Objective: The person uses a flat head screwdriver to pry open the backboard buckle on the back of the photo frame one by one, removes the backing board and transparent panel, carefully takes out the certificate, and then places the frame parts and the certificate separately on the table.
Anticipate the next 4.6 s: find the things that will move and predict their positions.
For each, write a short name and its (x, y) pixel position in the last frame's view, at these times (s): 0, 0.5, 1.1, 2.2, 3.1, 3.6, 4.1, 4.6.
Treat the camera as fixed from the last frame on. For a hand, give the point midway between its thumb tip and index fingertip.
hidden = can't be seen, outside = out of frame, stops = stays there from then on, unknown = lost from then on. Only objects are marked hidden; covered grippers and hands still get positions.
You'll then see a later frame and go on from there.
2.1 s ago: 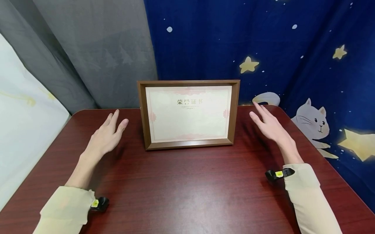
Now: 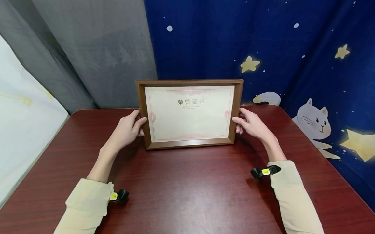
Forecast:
brown wooden photo frame: (190, 114) (193, 113) (193, 113) (194, 116) (197, 126) (197, 128) (197, 132) (196, 134)
left hand: (142, 119) (142, 118) (138, 114) (141, 115) (145, 127) (149, 127) (151, 132) (151, 135)
right hand: (231, 118) (232, 112) (235, 108) (235, 120) (236, 121) (233, 123) (231, 127) (230, 128)

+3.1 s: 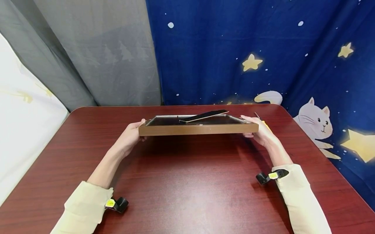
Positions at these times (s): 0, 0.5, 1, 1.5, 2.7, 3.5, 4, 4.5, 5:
brown wooden photo frame: (197, 125) (198, 127) (197, 130) (197, 132) stops
yellow-handled flat head screwdriver: (262, 122) (262, 122) (262, 122) (262, 122) (262, 122) (262, 122) (263, 123) (262, 123) (261, 112)
left hand: (145, 125) (149, 125) (151, 130) (151, 133) (153, 138) (153, 138) (153, 138) (154, 138) (157, 140)
right hand: (237, 120) (234, 122) (232, 126) (231, 127) (230, 131) (265, 120) (263, 128) (264, 126) (265, 110)

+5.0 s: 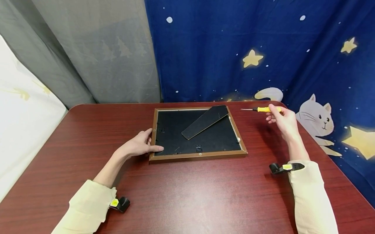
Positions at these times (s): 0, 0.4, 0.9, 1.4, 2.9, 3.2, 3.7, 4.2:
yellow-handled flat head screwdriver: (261, 110) (254, 108) (237, 117) (231, 125) (227, 129) (225, 129) (226, 132) (226, 138)
right hand: (266, 107) (257, 100) (237, 107) (227, 116) (222, 120) (220, 121) (222, 129) (221, 137)

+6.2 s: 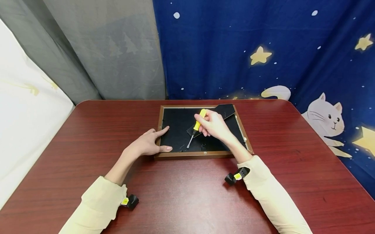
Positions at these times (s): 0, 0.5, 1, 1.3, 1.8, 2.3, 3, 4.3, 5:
yellow-handled flat head screwdriver: (197, 127) (190, 130) (186, 130) (183, 132) (181, 139) (184, 138) (195, 124) (180, 130) (166, 126)
right hand: (194, 119) (186, 122) (181, 123) (176, 127) (175, 140) (178, 136) (192, 119) (180, 128) (162, 123)

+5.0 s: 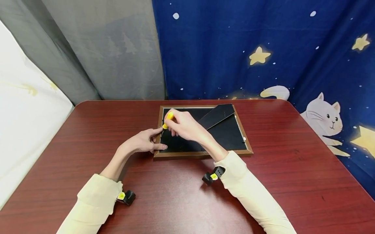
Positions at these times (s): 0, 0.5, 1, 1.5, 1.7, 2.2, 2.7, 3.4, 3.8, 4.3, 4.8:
yellow-handled flat head screwdriver: (166, 125) (170, 125) (157, 123) (169, 121) (179, 115) (182, 112) (179, 112) (177, 111) (173, 108) (158, 106) (166, 104)
left hand: (161, 137) (162, 137) (158, 147) (162, 137) stops
right hand: (162, 123) (166, 122) (150, 124) (164, 118) (175, 111) (180, 108) (177, 109) (174, 107) (168, 105) (152, 105) (161, 101)

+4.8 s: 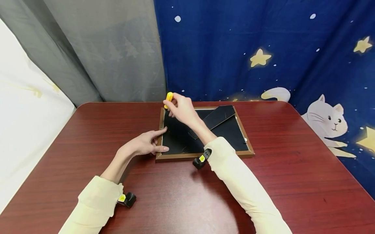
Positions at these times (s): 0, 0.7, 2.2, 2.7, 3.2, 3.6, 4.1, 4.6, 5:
yellow-handled flat head screwdriver: (167, 105) (195, 105) (190, 116) (186, 116) (187, 105) (186, 99) stops
right hand: (162, 103) (191, 103) (186, 117) (181, 121) (179, 108) (179, 99) (181, 92) (179, 92) (179, 96)

